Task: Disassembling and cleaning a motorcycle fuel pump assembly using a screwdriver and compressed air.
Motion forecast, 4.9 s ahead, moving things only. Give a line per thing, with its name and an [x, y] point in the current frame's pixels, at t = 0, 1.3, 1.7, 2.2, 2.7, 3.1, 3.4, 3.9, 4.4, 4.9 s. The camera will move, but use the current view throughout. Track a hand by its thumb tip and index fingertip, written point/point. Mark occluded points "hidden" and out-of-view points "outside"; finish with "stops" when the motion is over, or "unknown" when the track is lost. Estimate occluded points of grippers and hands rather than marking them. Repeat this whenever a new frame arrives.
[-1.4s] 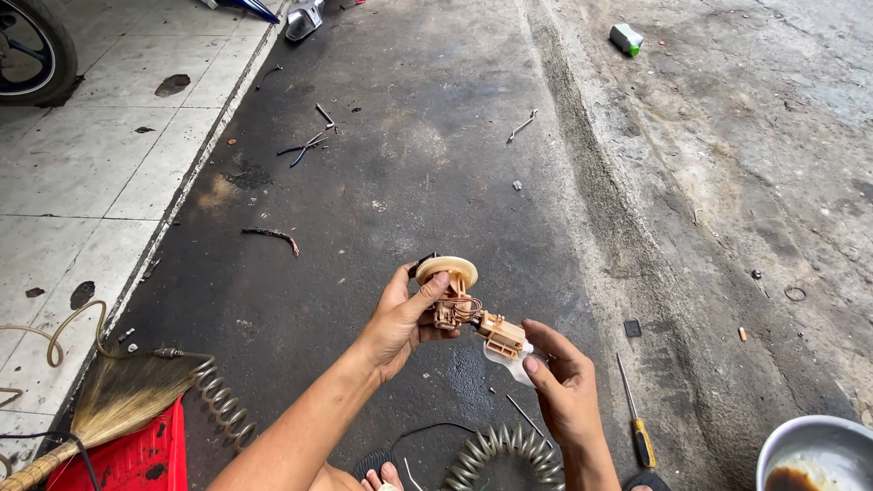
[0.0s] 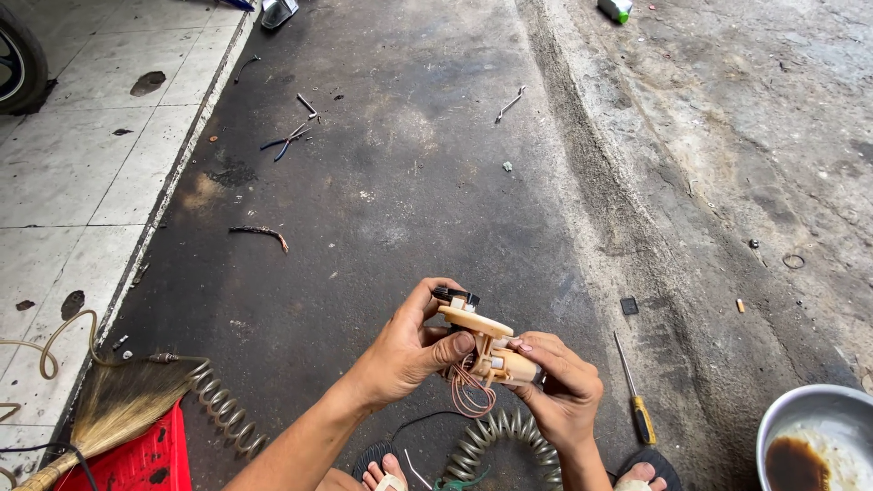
beige fuel pump assembly with white strainer: [487, 352] [484, 357] [497, 368] [504, 401] [500, 396] [504, 392] [503, 391] [500, 375] [495, 365] [520, 360]
left hand: [466, 344]/[462, 293] [469, 318]/[462, 291] [483, 327]/[494, 306] [485, 362]/[509, 347] [479, 352]/[500, 337] [484, 352]/[503, 339] [483, 349]/[503, 337] [479, 336]/[496, 318] [473, 326]/[477, 283] [485, 367]/[466, 282]
right hand: [501, 385]/[515, 350] [491, 394]/[497, 359] [502, 398]/[509, 365] [498, 437]/[513, 394] [500, 431]/[515, 393] [504, 431]/[516, 394] [506, 427]/[521, 391] [502, 418]/[508, 378] [511, 409]/[512, 370] [562, 386]/[521, 375]

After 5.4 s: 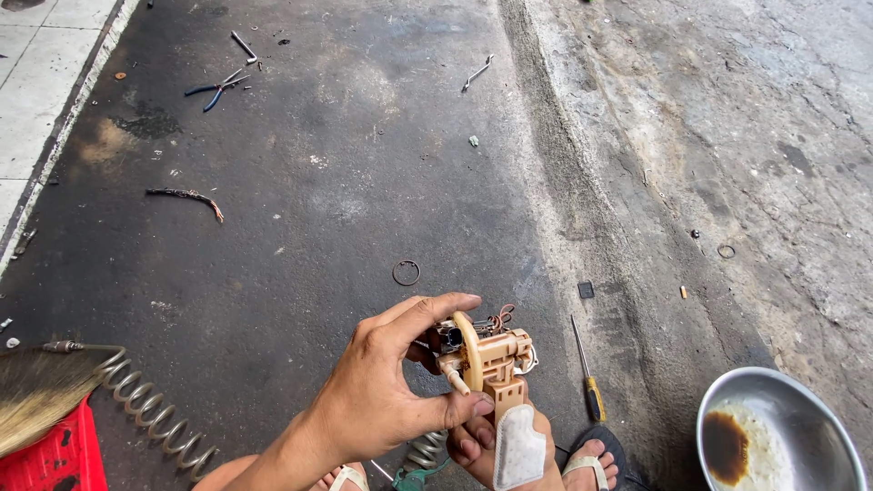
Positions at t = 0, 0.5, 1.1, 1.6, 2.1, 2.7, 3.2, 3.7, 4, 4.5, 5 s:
beige fuel pump assembly with white strainer: [495, 366] [495, 371] [487, 380] [482, 382] [479, 372] [478, 353] [494, 365] [500, 366] [493, 357] [452, 357] [441, 377]
left hand: [480, 406]/[477, 306] [473, 408]/[482, 314] [461, 414]/[484, 320] [458, 411]/[484, 319] [461, 417]/[476, 311] [448, 400]/[443, 290] [457, 405]/[469, 342] [459, 406]/[472, 342] [449, 387]/[459, 314] [434, 387]/[438, 294] [412, 368]/[438, 312]
right hand: [522, 381]/[483, 383] [520, 396]/[476, 387] [517, 399]/[463, 392] [513, 405]/[463, 384] [511, 396]/[462, 381] [503, 377]/[470, 366] [502, 372]/[475, 355] [508, 371]/[480, 356] [511, 367]/[475, 351] [479, 380]/[454, 354] [480, 401]/[458, 363]

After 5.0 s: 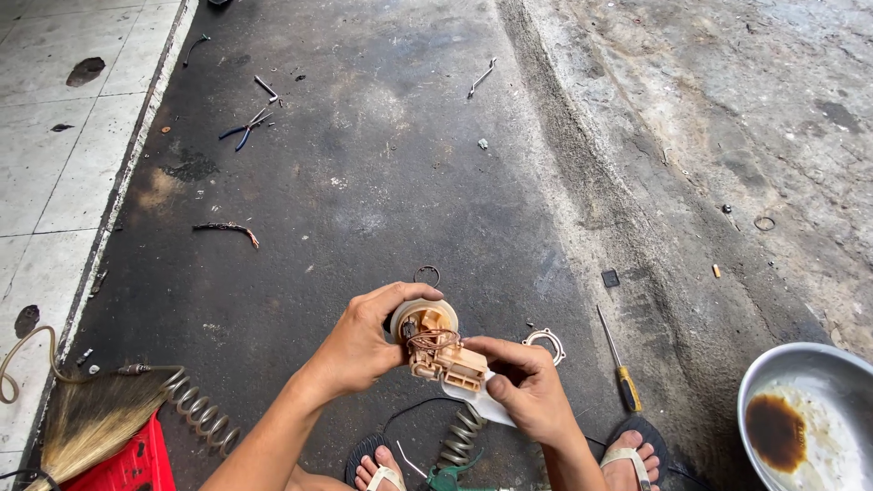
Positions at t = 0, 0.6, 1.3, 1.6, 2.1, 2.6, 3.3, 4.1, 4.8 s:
beige fuel pump assembly with white strainer: [447, 359] [430, 321] [433, 321] [434, 325] [444, 328] stops
left hand: [421, 353]/[439, 297] [411, 324]/[396, 265] [413, 324]/[398, 265] [414, 326]/[406, 269] [426, 334]/[413, 272] [424, 338]/[417, 271] [438, 340]/[423, 271] [432, 342]/[424, 275] [429, 344]/[418, 277]
right hand: [485, 378]/[466, 346] [495, 375]/[497, 325] [495, 370]/[504, 324] [498, 376]/[503, 325] [498, 367]/[509, 351] [498, 366]/[502, 359] [507, 357]/[510, 349] [501, 364]/[504, 352] [500, 370]/[504, 359]

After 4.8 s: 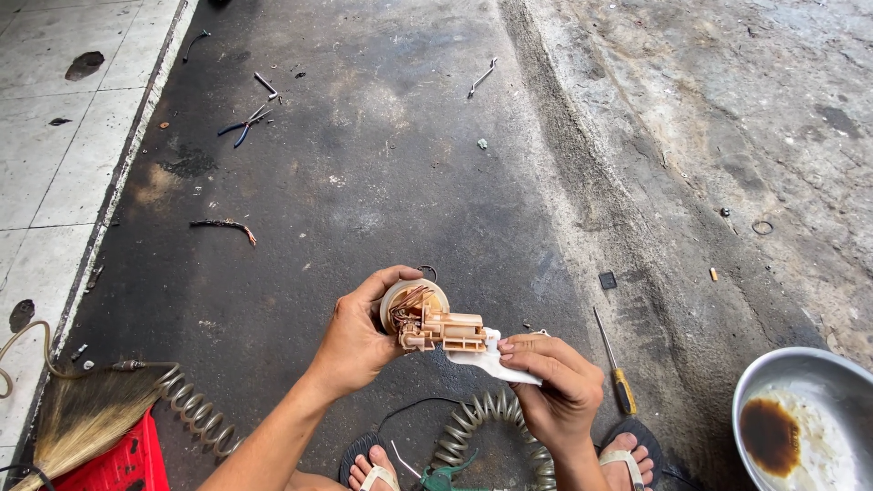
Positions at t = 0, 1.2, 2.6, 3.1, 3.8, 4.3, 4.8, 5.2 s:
beige fuel pump assembly with white strainer: [445, 327] [445, 346] [449, 315] [447, 315] [448, 318] [460, 340] [476, 362] [473, 371]
left hand: [429, 345]/[419, 278] [422, 353]/[418, 283] [419, 319]/[426, 311] [418, 320]/[426, 315] [423, 324]/[427, 324] [445, 373]/[443, 294] [471, 380]/[484, 331] [469, 389]/[482, 343]
right hand: [500, 373]/[504, 362] [500, 384]/[505, 377] [507, 380]/[544, 314] [498, 370]/[530, 330] [501, 374]/[525, 332] [497, 383]/[509, 334] [487, 398]/[498, 339] [482, 406]/[494, 353]

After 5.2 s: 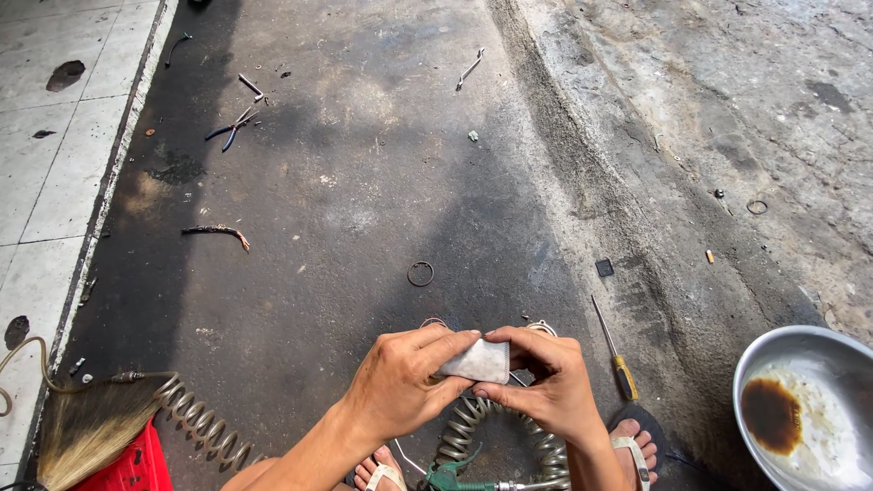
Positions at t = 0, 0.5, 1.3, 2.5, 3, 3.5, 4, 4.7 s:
beige fuel pump assembly with white strainer: [467, 361] [465, 366] [466, 356] [467, 356] [460, 352] [460, 359] [443, 361] [455, 370]
left hand: [463, 380]/[474, 334] [461, 384]/[474, 341] [472, 381]/[473, 329] [464, 372]/[470, 327] [456, 367]/[464, 326] [472, 378]/[465, 325] [453, 359]/[449, 307] [423, 313]/[451, 288]
right hand: [477, 395]/[487, 343] [478, 395]/[487, 348] [492, 367]/[497, 321] [484, 367]/[495, 329] [476, 365]/[486, 326] [490, 358]/[481, 353] [478, 367]/[472, 328] [461, 379]/[461, 347]

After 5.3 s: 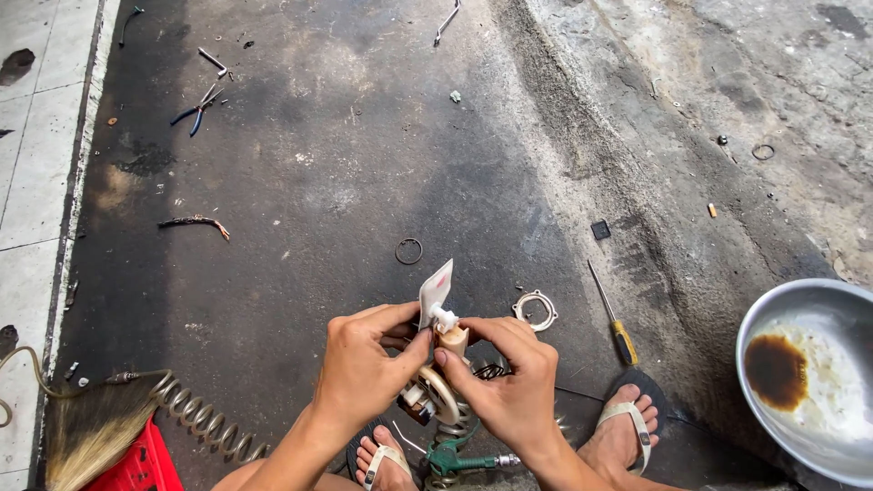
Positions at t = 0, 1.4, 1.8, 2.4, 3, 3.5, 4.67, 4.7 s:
beige fuel pump assembly with white strainer: [443, 344] [439, 333] [439, 332] [444, 330] [456, 339] [462, 343] [400, 217] [407, 217]
left hand: [423, 339]/[425, 306] [419, 315]/[420, 295] [418, 314]/[419, 296] [418, 315]/[419, 290] [423, 336]/[426, 290] [426, 318]/[424, 296] [382, 233]/[354, 203] [386, 228]/[361, 199]
right hand: [445, 359]/[459, 324] [445, 359]/[451, 329] [448, 357]/[452, 329] [444, 359]/[455, 325] [473, 338]/[458, 304] [478, 323]/[456, 309] [408, 206]/[403, 194] [413, 204]/[409, 193]

